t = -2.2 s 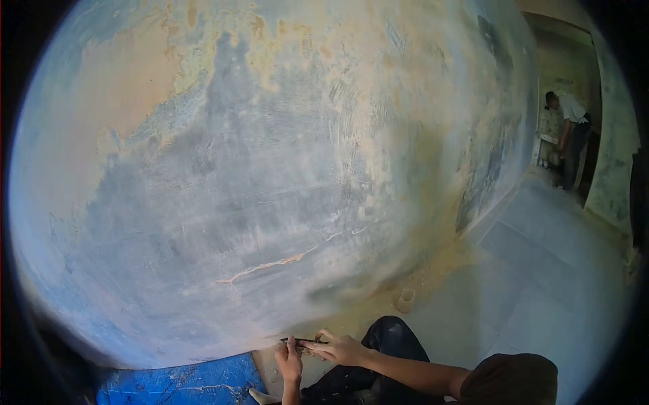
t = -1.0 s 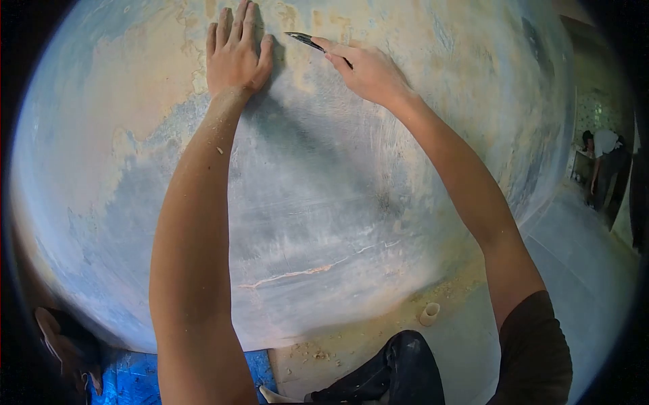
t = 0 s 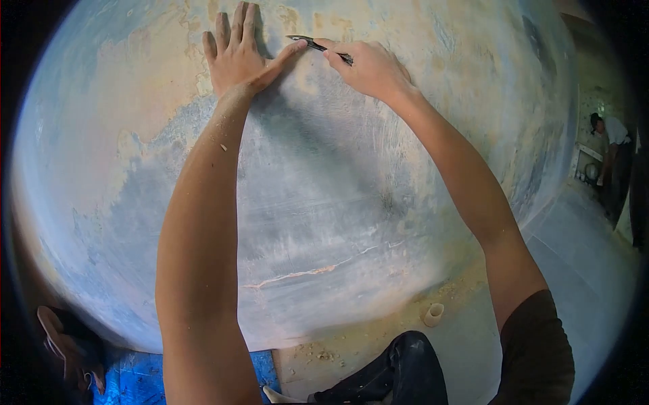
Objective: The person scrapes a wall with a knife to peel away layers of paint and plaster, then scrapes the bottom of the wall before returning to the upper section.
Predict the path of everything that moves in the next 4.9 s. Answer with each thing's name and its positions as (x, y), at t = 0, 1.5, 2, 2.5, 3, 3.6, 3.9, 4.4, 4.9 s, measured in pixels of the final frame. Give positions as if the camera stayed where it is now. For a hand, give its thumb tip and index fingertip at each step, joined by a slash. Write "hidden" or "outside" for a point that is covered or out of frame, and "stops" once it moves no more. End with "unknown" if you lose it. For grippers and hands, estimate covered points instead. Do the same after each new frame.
black folding knife: (317, 46) (319, 44) (320, 31) (320, 23) (319, 28) (320, 20) (316, 17) (320, 23) (314, 11)
left hand: (303, 50)/(257, 1) (299, 50)/(248, 2) (301, 37)/outside (304, 30)/outside (301, 32)/outside (303, 24)/outside (301, 23)/outside (305, 28)/(227, 1) (299, 18)/(224, 0)
right hand: (333, 57)/(323, 47) (332, 54)/(323, 45) (332, 38)/(322, 29) (333, 29)/(325, 22) (329, 35)/(319, 28) (330, 27)/(323, 17) (325, 24)/(318, 18) (330, 29)/(322, 21) (324, 19)/(317, 13)

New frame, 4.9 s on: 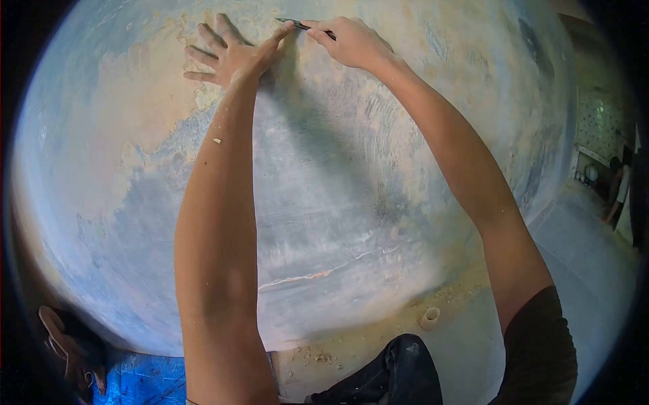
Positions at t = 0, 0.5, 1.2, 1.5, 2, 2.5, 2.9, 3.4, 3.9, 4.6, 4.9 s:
black folding knife: (305, 26) (309, 34) (305, 34) (304, 29) (302, 32) (299, 22) (300, 31) (298, 27) (296, 39) (302, 46) (301, 44)
left hand: (292, 33)/(219, 16) (293, 39)/(218, 18) (290, 39)/(217, 18) (289, 34)/(216, 18) (289, 35)/(216, 19) (288, 31)/(215, 18) (287, 36)/(215, 19) (286, 33)/(215, 19) (286, 42)/(217, 20) (286, 50)/(219, 20) unknown
right hand: (314, 34)/(308, 27) (319, 41)/(317, 40) (312, 39)/(306, 34) (314, 35)/(309, 31) (311, 37)/(303, 32) (310, 31)/(305, 27) (308, 36)/(306, 33) (309, 32)/(305, 27) (303, 45)/(299, 42) (311, 55)/(306, 51) (310, 51)/(308, 48)

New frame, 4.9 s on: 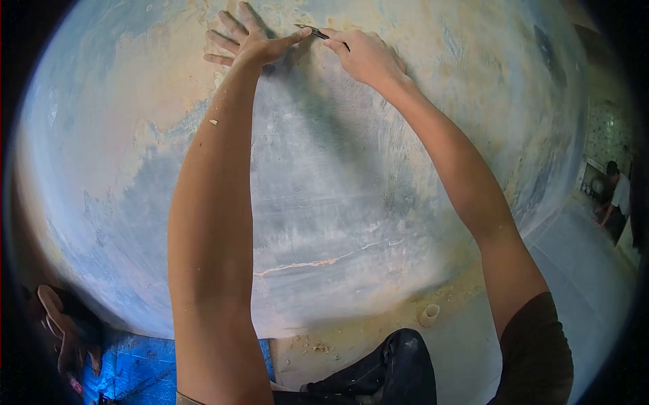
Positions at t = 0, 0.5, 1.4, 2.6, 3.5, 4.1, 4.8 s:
black folding knife: (322, 34) (319, 24) (320, 39) (337, 38) (333, 53) (329, 323) (320, 345)
right hand: (331, 41)/(329, 39) (326, 31)/(321, 22) (326, 47)/(322, 34) (343, 49)/(341, 37) (341, 64)/(340, 53) (328, 328)/(325, 322) (320, 351)/(321, 345)

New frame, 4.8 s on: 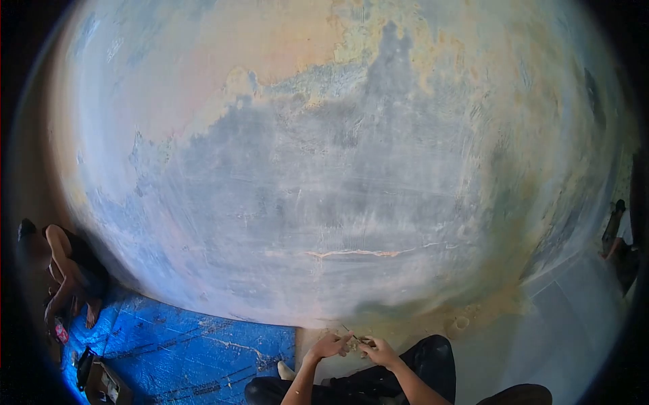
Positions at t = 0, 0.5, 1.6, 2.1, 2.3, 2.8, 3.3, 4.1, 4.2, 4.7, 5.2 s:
left hand: (353, 336)/(344, 352) (360, 340)/(357, 344) (357, 332)/(355, 339) (353, 331)/(351, 338) (352, 330)/(350, 337) (353, 333)/(348, 338) (343, 330)/(341, 336) stops
right hand: (358, 344)/(358, 339) (365, 351)/(364, 340) (365, 345)/(371, 343) stops

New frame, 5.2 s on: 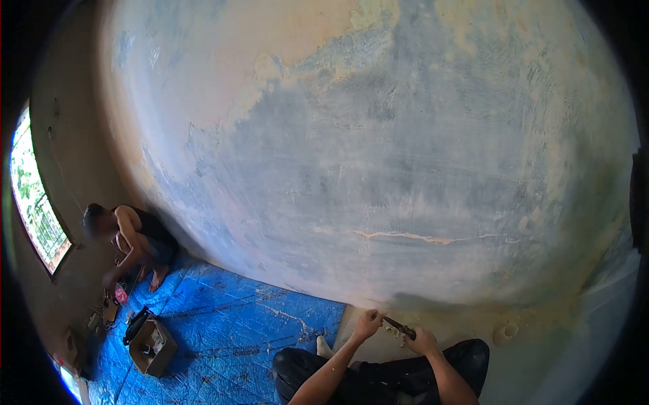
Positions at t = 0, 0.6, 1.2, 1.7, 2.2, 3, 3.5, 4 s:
black folding knife: (402, 328) (401, 325) (400, 328) (402, 326) (423, 131) (377, 50) stops
left hand: (383, 312)/(380, 320) (390, 315)/(384, 321) (388, 318)/(386, 326) (389, 314)/(386, 323) (391, 118)/(387, 136) (374, 83)/(347, 42) stops
right hand: (405, 338)/(410, 337) (401, 336)/(408, 335) (401, 338)/(409, 335) (402, 336)/(410, 333) (428, 148)/(451, 158) (386, 61)/(414, 64) stops

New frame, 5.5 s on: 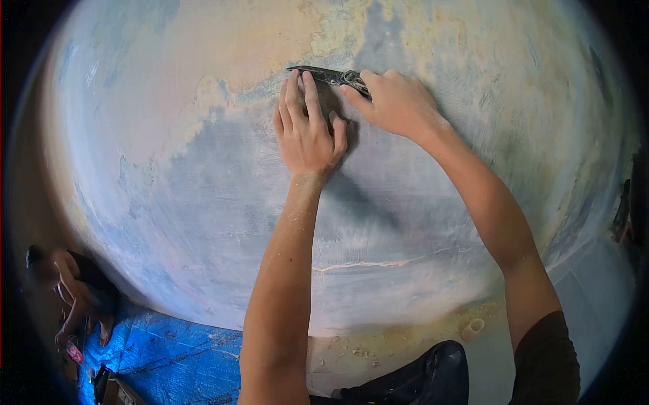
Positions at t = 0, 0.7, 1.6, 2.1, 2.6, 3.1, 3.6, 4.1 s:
black folding knife: (338, 77) (333, 75) (334, 76) (327, 69) (328, 67) (340, 72) (340, 73) (336, 66)
left hand: (332, 116)/(305, 73) (330, 110)/(298, 67) (343, 112)/(303, 70) (343, 103)/(294, 61) (344, 102)/(293, 58) (347, 107)/(304, 64) (338, 106)/(307, 67) (340, 104)/(303, 59)
right hand: (347, 90)/(374, 94) (339, 89)/(362, 102) (338, 88)/(365, 102) (334, 86)/(355, 101) (336, 80)/(357, 94) (342, 84)/(374, 104) (345, 84)/(374, 105) (339, 80)/(372, 99)

